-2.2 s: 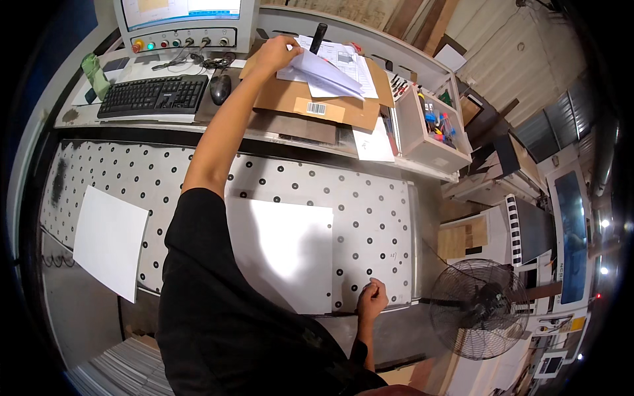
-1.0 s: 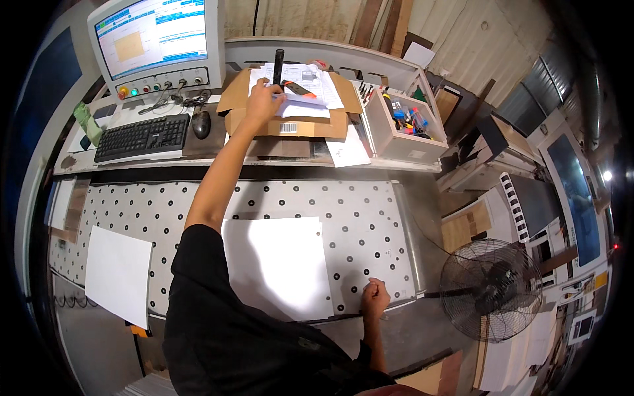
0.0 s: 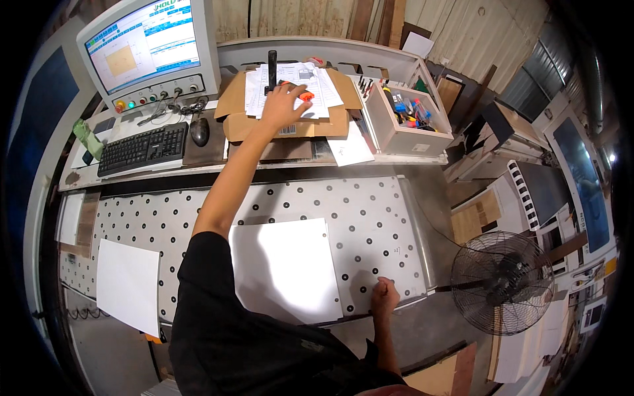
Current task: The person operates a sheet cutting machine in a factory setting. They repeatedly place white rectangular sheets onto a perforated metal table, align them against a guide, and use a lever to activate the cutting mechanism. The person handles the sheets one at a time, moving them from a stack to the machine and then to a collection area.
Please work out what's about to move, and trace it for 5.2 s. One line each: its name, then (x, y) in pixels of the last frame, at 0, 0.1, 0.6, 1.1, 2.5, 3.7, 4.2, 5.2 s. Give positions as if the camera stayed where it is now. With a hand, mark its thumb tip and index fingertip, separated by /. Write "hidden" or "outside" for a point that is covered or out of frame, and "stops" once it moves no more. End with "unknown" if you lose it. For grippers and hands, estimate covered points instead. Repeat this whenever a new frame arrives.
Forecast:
white panel with drilled holes: (69, 218) (69, 218) (69, 218) (69, 218) (69, 218) (69, 218) (69, 221) (75, 243)
left hand: (309, 104)/(304, 86) (315, 103)/(311, 88) (310, 131)/(305, 115) (291, 322)/(290, 310) (125, 368)/(120, 359) (68, 284)/(71, 280) (65, 298)/(72, 294) (58, 275)/(62, 284)
right hand: (382, 281)/(380, 279) (383, 282)/(380, 280) (381, 281)/(380, 277) (375, 279)/(373, 274) (124, 353)/(122, 352) (82, 277)/(84, 274) (80, 228)/(80, 218) (92, 259)/(88, 246)

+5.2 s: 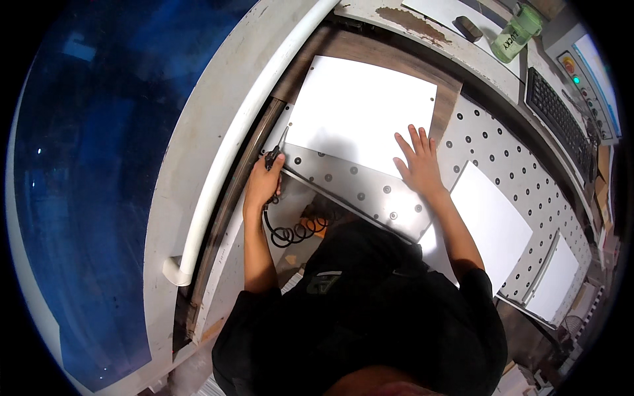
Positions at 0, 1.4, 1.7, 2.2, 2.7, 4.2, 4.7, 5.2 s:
white panel with drilled holes: (362, 114) (361, 113) (365, 113) (365, 113) (365, 114) (392, 167) (513, 251) (542, 286)
black air blow gun with coiled hose: (272, 158) (363, 219) (359, 185) (260, 194) (190, 233) hidden hidden hidden
left hand: (284, 154)/(281, 167) (363, 235)/(378, 231) (368, 196)/(372, 191) (278, 194)/(268, 167) (194, 217)/(158, 227) (288, 175)/(288, 165) (460, 229)/(467, 213) (514, 290)/(510, 284)
right hand: (397, 159)/(398, 135) (401, 155)/(402, 137) (430, 145)/(428, 133) (426, 150)/(425, 136) (422, 149)/(424, 136) (437, 210)/(438, 197) (517, 306)/(518, 290) (509, 302)/(516, 314)

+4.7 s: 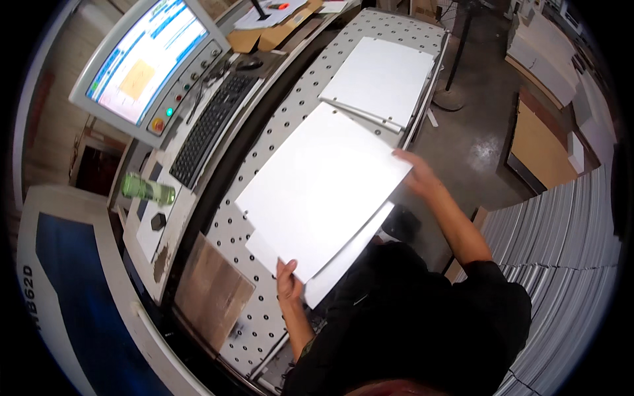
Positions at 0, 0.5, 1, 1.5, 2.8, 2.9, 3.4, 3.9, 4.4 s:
white panel with drilled holes: (322, 188) (376, 110) (379, 85) (373, 81) stops
white rectangular panel: (332, 272) (332, 272) (332, 272) (332, 272) (271, 272) (256, 289) (207, 320) (201, 314) (194, 321)
left hand: (295, 262)/(290, 245) (378, 161)/(377, 162) (314, 212)/(307, 202) (245, 299)/(227, 303) (216, 338)/(209, 338) (218, 350)/(211, 351) (253, 337)/(244, 348) (230, 321)/(224, 339) (219, 332)/(213, 346)
right hand: (396, 152)/(382, 149) (400, 156)/(419, 133) (396, 118)/(417, 105) (384, 132)/(394, 113) (317, 260)/(310, 247) (290, 271)/(285, 262) (249, 307)/(232, 291) (236, 317)/(222, 308) (222, 328)/(209, 321)

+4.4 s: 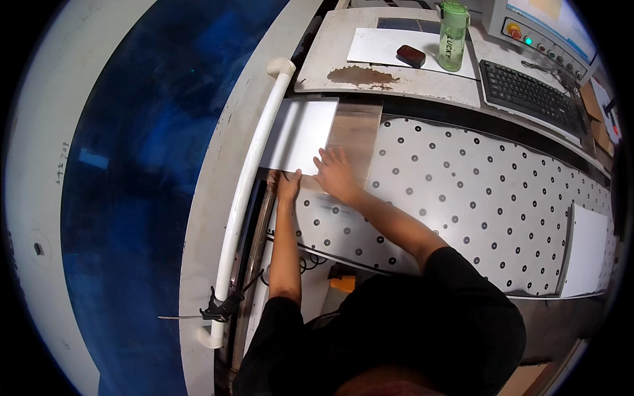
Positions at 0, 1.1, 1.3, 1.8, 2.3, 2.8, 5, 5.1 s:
white rectangular panel: (295, 135) (292, 135) (293, 134) (306, 139) (307, 134) (303, 136) (281, 165) (281, 165)
left hand: (301, 170)/(276, 167) (292, 173)/(271, 172) (293, 172)/(272, 170) (300, 168)/(279, 167) (303, 161)/(294, 163) (301, 160)/(295, 160) unknown
right hand: (316, 177)/(316, 158) (306, 178)/(308, 155) (307, 177)/(308, 154) (310, 175)/(312, 153) (317, 170)/(316, 147) (324, 243)/(314, 232) (320, 227)/(314, 223) (319, 227)/(314, 224)

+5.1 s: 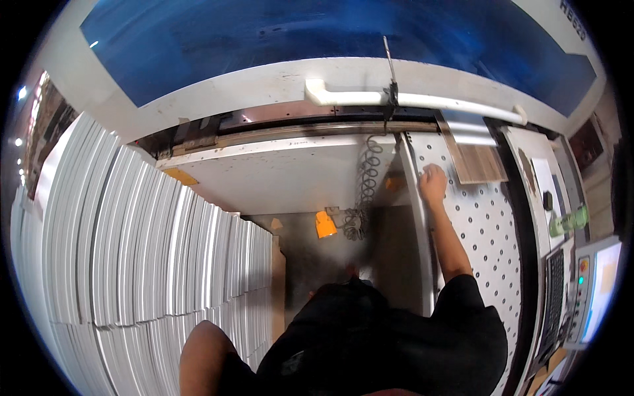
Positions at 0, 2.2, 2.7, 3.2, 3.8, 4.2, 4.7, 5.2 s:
right hand: (426, 174)/(426, 169) (536, 223)/(555, 224) (507, 257)/(551, 263) (494, 249)/(485, 255) (407, 191)/(383, 192) (375, 178)/(364, 182) (294, 204)/(288, 208) unknown

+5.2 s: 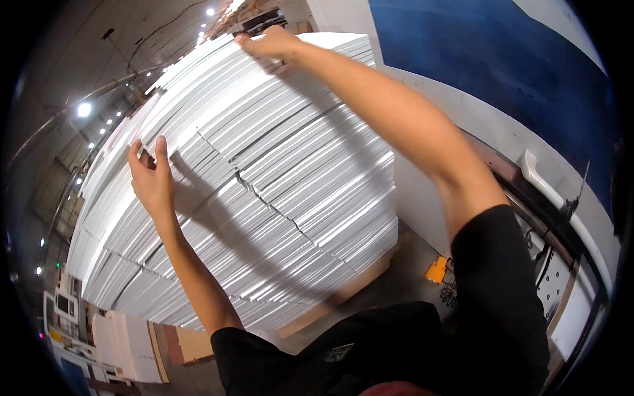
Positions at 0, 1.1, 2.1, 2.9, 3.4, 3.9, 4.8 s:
black air blow gun with coiled hose: (569, 209) (569, 209) (569, 209) (569, 209) (569, 209) (566, 212) (552, 282)
small bundle of white panels: (193, 79) (216, 105) (282, 190) outside outside stops
left hand: (162, 137)/(139, 140) (168, 164)/(123, 142) (165, 197)/(199, 145) (465, 338)/(467, 337) (472, 354)/(469, 343) (561, 225)/(567, 201) (542, 293)/(531, 291)
right hand: (239, 40)/(266, 35) (190, 66)/(243, 65) (391, 213)/(394, 163) outside unknown

